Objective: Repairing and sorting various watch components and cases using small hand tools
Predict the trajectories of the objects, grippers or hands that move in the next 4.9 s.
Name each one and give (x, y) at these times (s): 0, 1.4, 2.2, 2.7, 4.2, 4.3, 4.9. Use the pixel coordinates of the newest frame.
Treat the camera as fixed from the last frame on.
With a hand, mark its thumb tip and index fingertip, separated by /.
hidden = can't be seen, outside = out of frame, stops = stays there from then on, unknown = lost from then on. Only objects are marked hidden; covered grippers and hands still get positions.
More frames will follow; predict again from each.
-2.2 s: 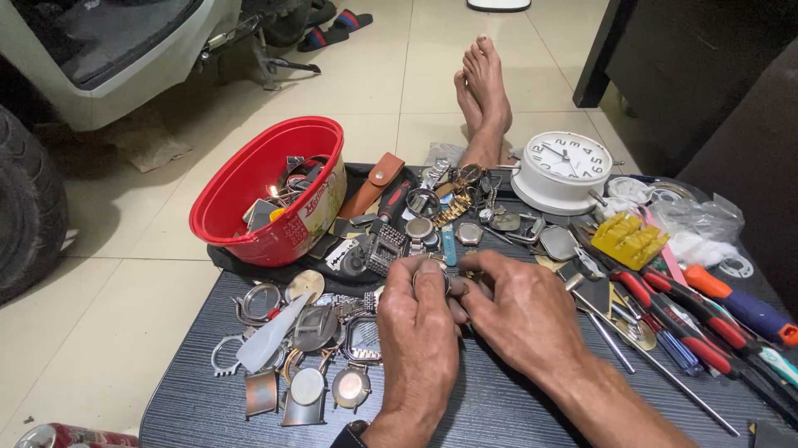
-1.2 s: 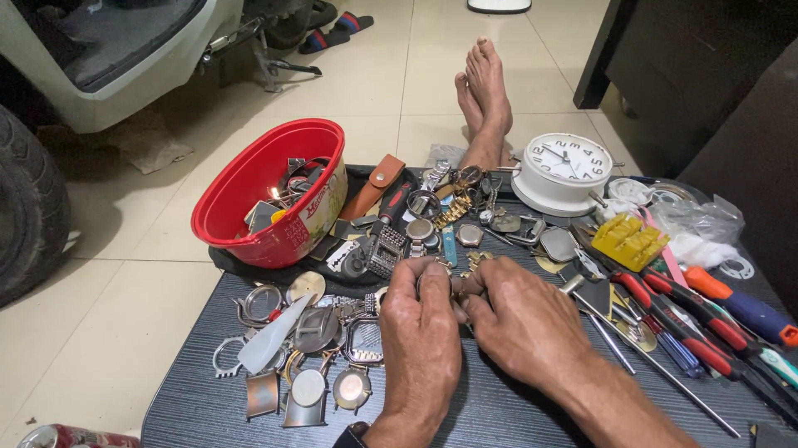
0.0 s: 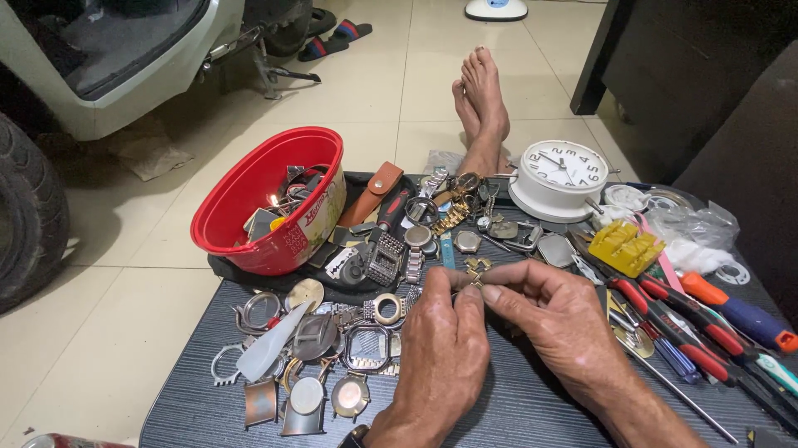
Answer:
left hand: (471, 295)/(471, 292) (451, 281)/(454, 286) (452, 282)/(457, 288) (459, 277)/(463, 287) (464, 270)/(472, 279) stops
right hand: (490, 301)/(481, 285) (492, 307)/(487, 295) (491, 303)/(481, 296) (499, 302)/(501, 300) (498, 293)/(496, 277) stops

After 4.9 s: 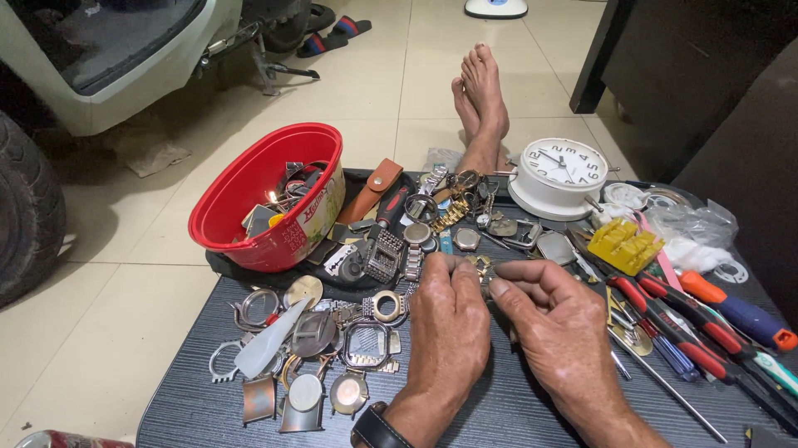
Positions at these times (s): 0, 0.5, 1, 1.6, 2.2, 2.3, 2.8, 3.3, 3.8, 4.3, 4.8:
gold metal-band wristwatch: (484, 279) (484, 279) (486, 279) (486, 281) (487, 285) (485, 284) (487, 287) (483, 300) (505, 295) (514, 308) (514, 307)
small metal hammer: (646, 365) (646, 365) (646, 365) (646, 365) (646, 365) (646, 365) (646, 365) (646, 365) (646, 365) (584, 306) (580, 279)
left hand: (466, 268)/(471, 279) (469, 272)/(474, 283) (468, 271)/(473, 283) (470, 271)/(475, 284) (467, 267)/(477, 282) (468, 269)/(479, 280) (469, 275)/(478, 289) (502, 292)/(507, 305) (508, 303)/(505, 304) (515, 317)/(505, 313) (511, 319)/(497, 313)
right hand: (498, 292)/(495, 279) (499, 294)/(499, 277) (500, 292)/(502, 278) (501, 294)/(503, 279) (500, 294)/(502, 278) (500, 296)/(502, 277) (496, 299)/(492, 283) (513, 301)/(503, 290) (543, 293)/(544, 280) (602, 321)/(630, 354) (593, 311)/(612, 319)

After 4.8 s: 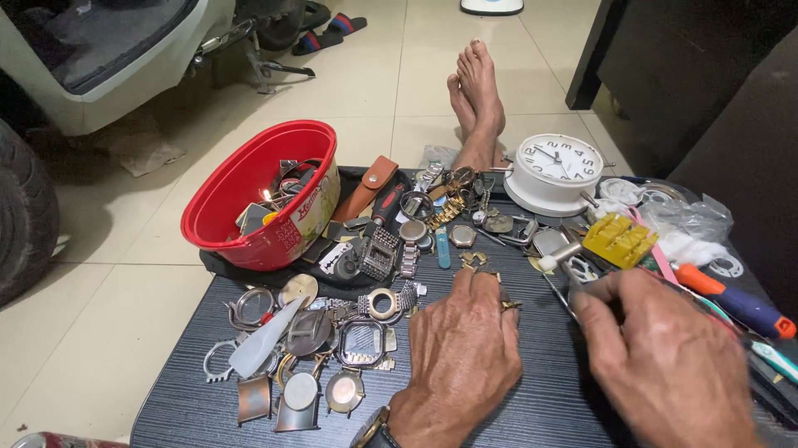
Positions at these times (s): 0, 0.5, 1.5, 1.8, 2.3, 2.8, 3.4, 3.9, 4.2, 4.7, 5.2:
gold metal-band wristwatch: (509, 304) (507, 303) (503, 297) (499, 294) (513, 305) (496, 296) (446, 288) (451, 285) (467, 270) (473, 273) (445, 287)
small metal hammer: (575, 275) (556, 305) (568, 291) (575, 297) (640, 363) stops
left hand: (506, 315)/(492, 309) (508, 316)/(493, 311) (506, 303)/(493, 309) (509, 299)/(496, 296) (516, 316)/(500, 306) (517, 305)/(492, 279) (466, 272)/(468, 286) (467, 271)/(473, 280) (468, 273)/(474, 285) (476, 274)/(477, 279) (466, 275)/(468, 282)
right hand: (589, 306)/(607, 314) (568, 333)/(569, 324) (587, 318)/(589, 306) (602, 329)/(592, 309) (536, 306)/(524, 290) (520, 277)/(520, 261) (493, 264)/(491, 266) (499, 251)/(503, 239) (487, 270)/(481, 255) (493, 273)/(479, 263) (525, 253)/(517, 241)

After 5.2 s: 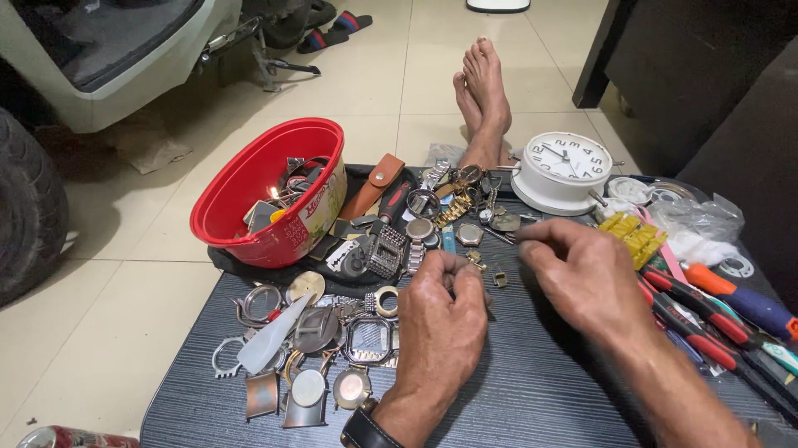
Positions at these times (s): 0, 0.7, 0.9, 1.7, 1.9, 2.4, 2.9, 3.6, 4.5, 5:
gold metal-band wristwatch: (451, 285) (451, 284) (451, 284) (451, 282) (452, 283) (485, 282) stops
small gold band link: (500, 279) (500, 279) (500, 279) (500, 279) (497, 280) (490, 268) (483, 267) hidden hidden hidden
right hand: (533, 252)/(524, 240) (509, 266)/(511, 266) (510, 266)/(512, 269) (530, 265)/(537, 239) (514, 277)/(517, 259) (499, 270)/(501, 256) (492, 283)/(494, 269) (494, 283)/(493, 271) (497, 280)/(498, 265) (492, 282)/(491, 270)

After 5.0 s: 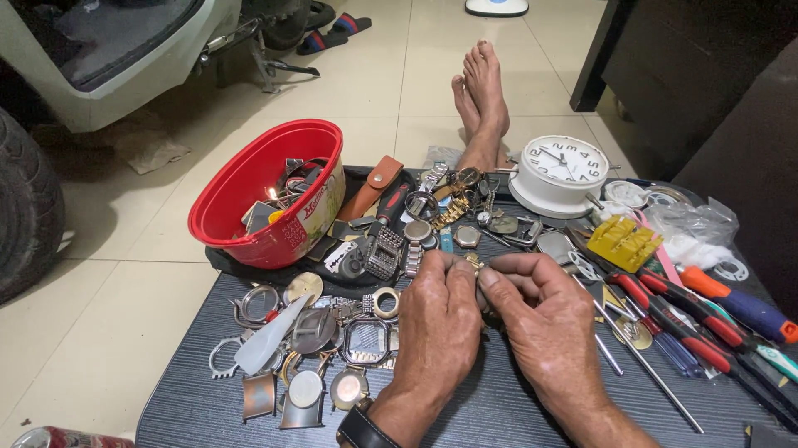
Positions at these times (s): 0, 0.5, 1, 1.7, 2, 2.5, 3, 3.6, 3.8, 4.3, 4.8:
gold metal-band wristwatch: (478, 279) (475, 276) (495, 293) (508, 304) (508, 304) (507, 305) (505, 305) (506, 305) (494, 284) (496, 273) (492, 289)
small metal hammer: (636, 353) (636, 353) (636, 353) (636, 353) (593, 301) (585, 292) (569, 313) (568, 314) (596, 292) (564, 296) (647, 354)
left hand: (464, 269)/(469, 283) (466, 266)/(480, 286) (495, 304)/(500, 303) (507, 314)/(501, 312) (506, 313)/(498, 314) (505, 314)/(499, 311) (507, 314)/(498, 312) (504, 313)/(496, 314) (496, 289)/(491, 293) (484, 273)/(492, 260) (505, 297)/(500, 256)
right hand: (488, 283)/(488, 271) (486, 282)/(482, 268) (514, 290)/(511, 282) (602, 317)/(626, 332) (619, 320)/(642, 346) (613, 326)/(638, 348) (595, 346)/(605, 340) (593, 348)/(601, 341) (621, 320)/(635, 316) (561, 341)/(563, 329) (526, 284)/(500, 286)

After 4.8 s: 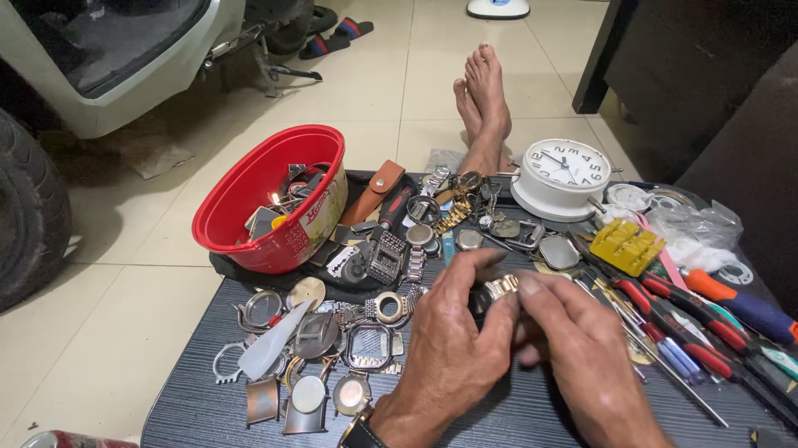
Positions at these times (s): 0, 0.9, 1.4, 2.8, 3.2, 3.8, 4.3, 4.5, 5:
gold metal-band wristwatch: (495, 291) (443, 289) (440, 287) (478, 280) (479, 282) (477, 285) (467, 282) (449, 286) (449, 289)
gold clasp piece: (473, 262) (473, 262) (470, 263) (490, 267) (490, 268) (491, 275) (491, 284) stops
left hand: (508, 300)/(504, 259) (464, 266)/(470, 275) (454, 263)/(459, 269) (481, 282)/(484, 290) (485, 283)/(484, 294) (483, 285)/(485, 300) (478, 279)/(479, 289) (470, 271)/(472, 280) (472, 276)/(474, 282)
right hand: (529, 287)/(503, 288) (503, 290)/(508, 278) (479, 261)/(491, 258) (503, 278)/(495, 261) (503, 279)/(493, 264) (506, 285)/(489, 272) (524, 276)/(504, 255) (526, 289)/(519, 276) (510, 302)/(522, 295)

